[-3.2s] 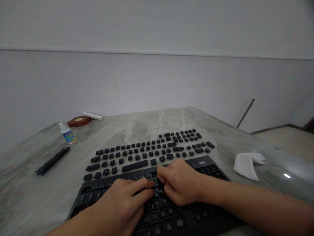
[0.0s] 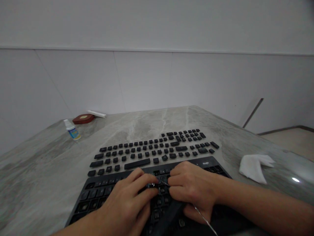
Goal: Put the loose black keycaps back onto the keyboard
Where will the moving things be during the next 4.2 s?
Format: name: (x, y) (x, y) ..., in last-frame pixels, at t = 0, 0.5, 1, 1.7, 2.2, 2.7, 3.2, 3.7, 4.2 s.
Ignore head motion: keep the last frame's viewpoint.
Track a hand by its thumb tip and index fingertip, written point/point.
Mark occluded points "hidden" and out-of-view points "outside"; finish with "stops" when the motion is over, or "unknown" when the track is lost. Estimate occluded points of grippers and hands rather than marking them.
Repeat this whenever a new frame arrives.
black keycap puller tool: (169, 217) (170, 208) (182, 192) (190, 213) (181, 218) (182, 219) (179, 211) (177, 202) (182, 217)
left hand: (146, 197)/(162, 195) (150, 199)/(168, 188) (149, 198)/(168, 184) (146, 197)/(161, 190) (147, 198)/(161, 190) (150, 194)/(163, 187) (161, 176)/(162, 187) (163, 176)/(164, 180) (164, 182)/(166, 188)
right hand: (187, 210)/(182, 202) (182, 195)/(176, 192) (175, 183)/(166, 178) (172, 185)/(177, 186) (178, 194)/(176, 186) (178, 192)/(175, 186) (175, 190)/(174, 185) (173, 178)/(180, 179) (178, 189)/(181, 184)

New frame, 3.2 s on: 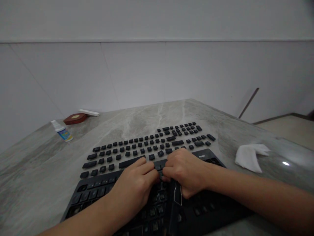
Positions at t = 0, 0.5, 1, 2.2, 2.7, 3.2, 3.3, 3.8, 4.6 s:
black keycap puller tool: (174, 206) (172, 198) (178, 213) (162, 213) (171, 218) (182, 222) (183, 221) (185, 223) (190, 212)
left hand: (156, 172)/(158, 183) (157, 172)/(159, 176) (159, 178)/(161, 184) (152, 177)/(159, 186) (160, 182)/(157, 190) (159, 183)/(155, 194) (159, 183)/(156, 193) (158, 185)/(158, 189) (156, 177)/(159, 176)
right hand: (171, 185)/(171, 180) (169, 173)/(176, 174) (174, 184)/(177, 179) (170, 186)/(171, 183) (168, 189)/(174, 189) (166, 189)/(176, 191) (166, 188)/(176, 191) (166, 189)/(175, 191) (170, 180)/(179, 186)

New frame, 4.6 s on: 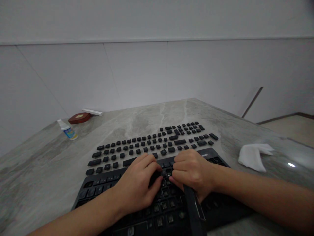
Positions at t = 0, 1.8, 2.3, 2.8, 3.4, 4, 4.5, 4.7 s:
black keycap puller tool: (193, 210) hidden (25, 171) (50, 174) stops
small black keycap: hidden hidden hidden (172, 158) (165, 172) (164, 169) (162, 169) (165, 159)
right hand: (173, 178)/(182, 184) (168, 178)/(160, 175) (168, 177)/(165, 170) (176, 167)/(169, 159) (167, 177)/(166, 171) (162, 165)/(165, 168) (165, 172)/(158, 168) (165, 162)/(161, 160)

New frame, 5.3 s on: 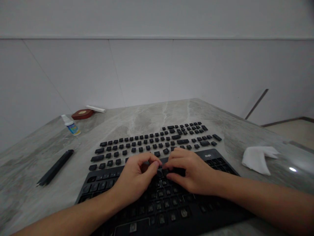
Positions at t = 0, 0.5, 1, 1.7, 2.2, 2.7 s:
left hand: (158, 162)/(161, 169) (156, 178)/(166, 177) (151, 172)/(164, 170) (150, 173)/(163, 171) (153, 174)/(168, 173) (153, 175)/(169, 173)
right hand: (168, 177)/(163, 172) (169, 176)/(166, 175) (169, 173)/(164, 172) (171, 172)/(168, 171) (170, 173)/(166, 172) (170, 177)/(168, 176)

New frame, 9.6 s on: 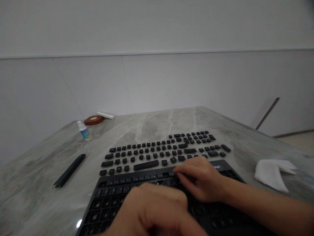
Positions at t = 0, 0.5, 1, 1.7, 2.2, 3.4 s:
small black keycap: (170, 136) (172, 134) (168, 135) (180, 182) stops
left hand: (182, 215)/(185, 217) (171, 187)/(174, 192) (171, 186)/(174, 191) (172, 187)/(177, 189) (174, 188)/(177, 190) (174, 189)/(176, 192)
right hand: (182, 174)/(175, 175) (173, 135)/(172, 134) (165, 135)/(168, 134) (183, 185)/(183, 186) (187, 186)/(184, 188) (186, 185)/(184, 189)

